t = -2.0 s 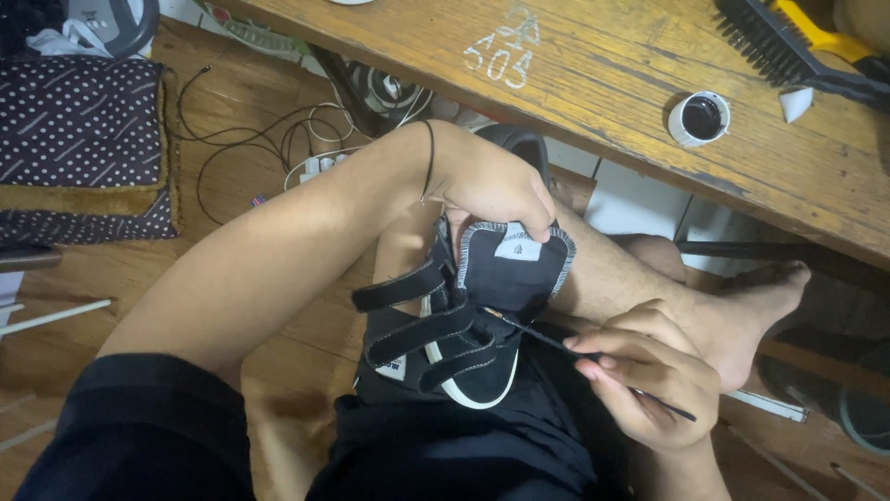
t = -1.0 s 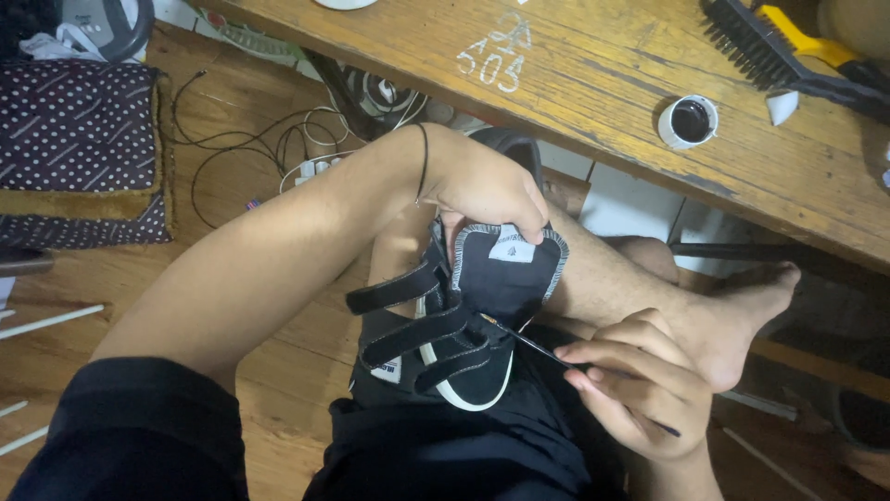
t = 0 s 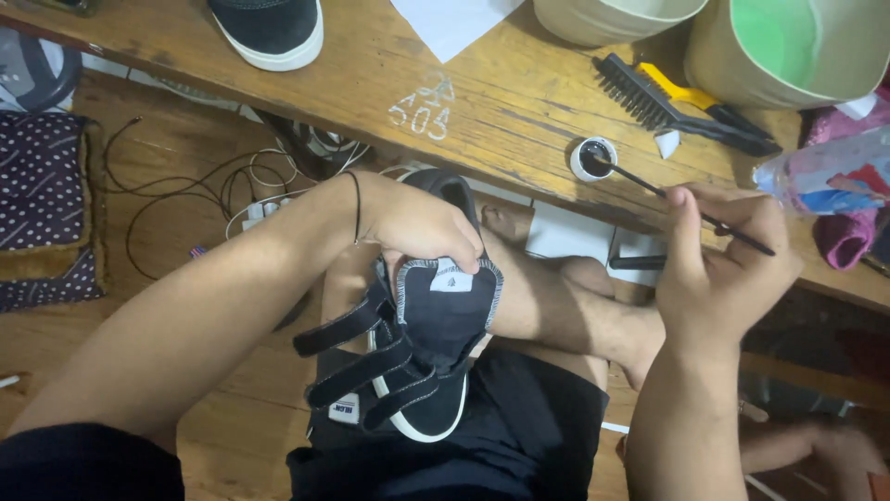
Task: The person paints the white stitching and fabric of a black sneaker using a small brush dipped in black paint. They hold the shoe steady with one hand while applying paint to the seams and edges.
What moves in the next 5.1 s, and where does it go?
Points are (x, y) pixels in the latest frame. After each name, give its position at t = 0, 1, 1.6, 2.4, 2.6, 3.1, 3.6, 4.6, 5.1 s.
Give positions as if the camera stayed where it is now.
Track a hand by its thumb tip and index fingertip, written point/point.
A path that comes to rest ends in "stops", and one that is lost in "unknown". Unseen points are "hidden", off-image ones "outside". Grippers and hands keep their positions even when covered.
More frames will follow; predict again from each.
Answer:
black sneaker with velcro straps: (431, 309) (430, 310) (426, 316) (402, 291) (405, 294) (420, 313) stops
thin black paintbrush: (681, 205) (713, 209) (710, 215) (716, 200) (719, 204) (709, 210) (678, 200) (526, 332) (521, 350)
left hand: (470, 269)/(459, 286) (476, 266)/(464, 285) (473, 269)/(463, 288) (438, 256)/(427, 245) (434, 261)/(424, 275) (453, 270)/(459, 279) (452, 267)/(456, 279) (471, 276)/(453, 281) (470, 272)/(446, 268)
right hand: (688, 184)/(697, 211) (737, 195)/(750, 231) (733, 208)/(740, 237) (738, 197)/(736, 224) (739, 200)/(737, 226) (721, 191)/(728, 225) (689, 186)/(694, 209) (546, 334)/(562, 335) (533, 351)/(542, 347)

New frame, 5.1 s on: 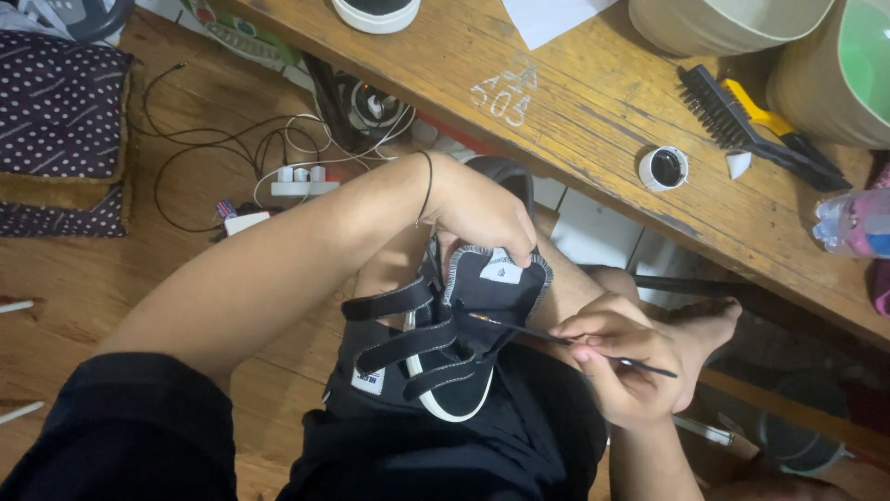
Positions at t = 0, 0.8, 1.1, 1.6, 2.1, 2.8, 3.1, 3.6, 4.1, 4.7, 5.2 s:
thin black paintbrush: (567, 342) (569, 346) (566, 348) (564, 363) (556, 385) (557, 380) (566, 381) (783, 250) (778, 237) (610, 359) (579, 340)
left hand: (524, 260)/(503, 251) (527, 260)/(504, 253) (526, 261)/(505, 258) (525, 260)/(506, 261) (527, 256)/(504, 264) (529, 256)/(506, 262) (528, 255)/(507, 268) (528, 252)/(505, 273) (526, 253)/(508, 273) (526, 258)/(501, 255) (529, 257)/(505, 256)
right hand: (578, 345)/(592, 342) (574, 350)/(596, 355) (578, 350)/(594, 354) (564, 367)/(578, 371) (545, 390)/(567, 391) (545, 385)/(570, 390) (562, 385)/(577, 386) (810, 242)/(804, 260) (791, 219)/(802, 243) (610, 372)/(626, 365) (576, 350)/(603, 350)

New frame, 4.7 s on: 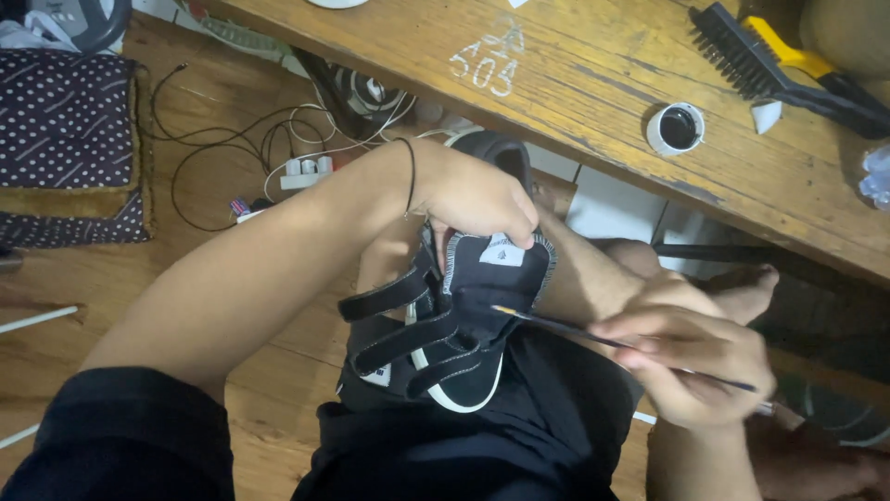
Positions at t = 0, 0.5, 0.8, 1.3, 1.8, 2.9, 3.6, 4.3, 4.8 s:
thin black paintbrush: (620, 347) (585, 327) (578, 335) (578, 339) (578, 338) (573, 339) (582, 325) (579, 341) (564, 344)
right hand: (621, 360)/(638, 352) (582, 338)/(610, 337) (569, 341)/(591, 338) (570, 347)/(592, 345) (569, 344)/(593, 347) (563, 346)/(586, 347) (574, 332)/(597, 333) (570, 339)/(591, 350) (555, 347)/(578, 357)

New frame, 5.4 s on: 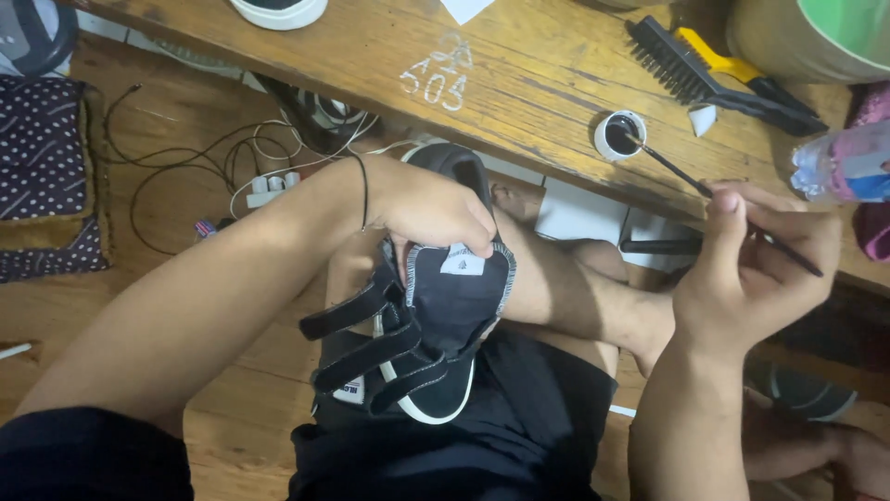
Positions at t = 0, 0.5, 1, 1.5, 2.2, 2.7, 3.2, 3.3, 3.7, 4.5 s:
thin black paintbrush: (722, 202) (754, 202) (570, 323) (546, 307) (548, 305) (546, 299) (548, 308) (545, 300) stops
left hand: (487, 248)/(470, 272) (484, 253)/(469, 272) (486, 257)/(460, 252) (487, 255)/(458, 248) (487, 256)/(461, 254) (487, 255)/(460, 252) (488, 255)/(459, 251) (487, 255)/(458, 247) (488, 256)/(462, 254) (488, 255)/(462, 259)
right hand: (740, 188)/(754, 219) (788, 207)/(789, 221) (578, 323)/(596, 321) (555, 311)/(576, 310) (553, 309)/(571, 307) (552, 304)/(576, 305) (554, 310)/(564, 306) (550, 306)/(570, 304) (552, 305)/(572, 304) (550, 306)/(562, 303)

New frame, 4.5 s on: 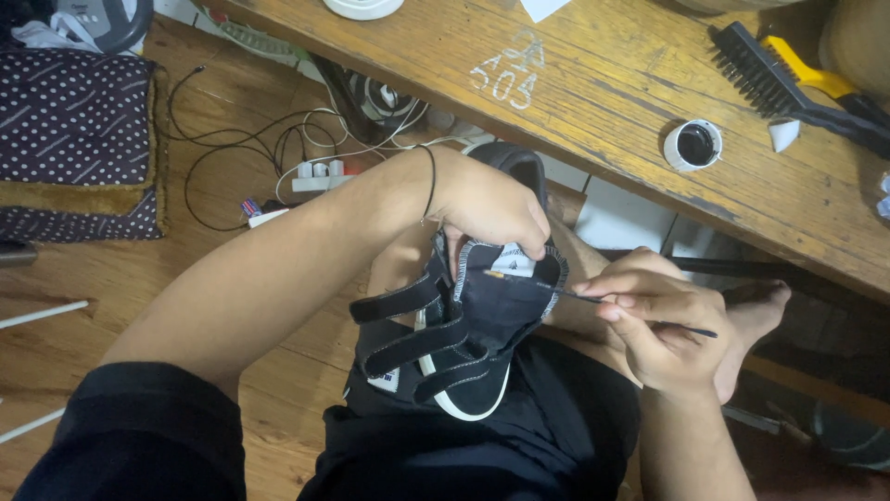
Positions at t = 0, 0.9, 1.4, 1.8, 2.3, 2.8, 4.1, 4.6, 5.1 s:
thin black paintbrush: (598, 302) (589, 318) (591, 315) (593, 323) (583, 336) (587, 341) (596, 328) (611, 317) (620, 314)
left hand: (540, 254)/(515, 255) (540, 255)/(517, 262) (539, 255)/(512, 247) (539, 253)/(517, 248) (540, 253)/(514, 253) (539, 251)/(510, 249) (536, 252)/(526, 255) (538, 256)/(529, 261) (539, 257)/(532, 262)
right hand: (601, 310)/(615, 309) (589, 324)/(604, 318) (593, 321)/(607, 317) (592, 326)/(614, 332) (584, 342)/(602, 343) (585, 349)/(604, 347) (602, 323)/(618, 325) (612, 323)/(632, 324) (625, 314)/(645, 319)

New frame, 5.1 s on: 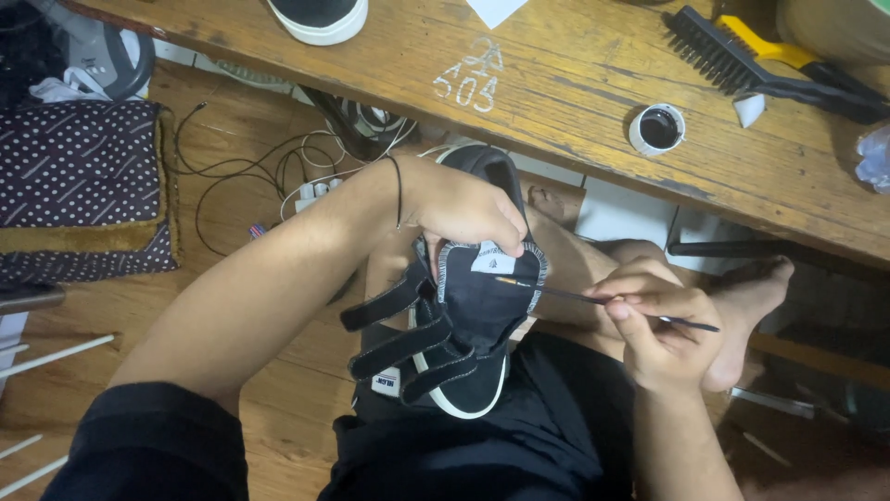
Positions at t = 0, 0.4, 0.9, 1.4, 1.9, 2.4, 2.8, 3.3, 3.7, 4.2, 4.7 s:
black sneaker with velcro straps: (474, 285) (474, 286) (472, 286) (465, 308) (466, 308) (473, 315) (469, 301) (466, 282) (470, 294) (473, 300) (476, 293)
thin black paintbrush: (604, 302) (596, 306) (595, 306) (634, 352) (647, 310) (646, 302) (646, 302) (643, 300) (635, 305) (834, 281) (783, 178)
left hand: (521, 253)/(518, 259) (521, 252)/(519, 258) (517, 249)/(516, 254) (510, 265)/(472, 258) (482, 250)/(478, 243) (484, 266)/(473, 270) (487, 238)/(478, 250) (481, 222)/(482, 227) (487, 240)/(490, 239) (499, 253)/(493, 273) (501, 254)/(492, 275)
right hand: (608, 301)/(628, 305) (602, 305)/(622, 312) (603, 297)/(625, 308) (661, 345)/(656, 363) (672, 308)/(657, 312) (669, 302)/(659, 310) (670, 304)/(658, 310) (670, 301)/(661, 302) (665, 317)/(665, 318) (846, 294)/outside (788, 177)/(827, 195)

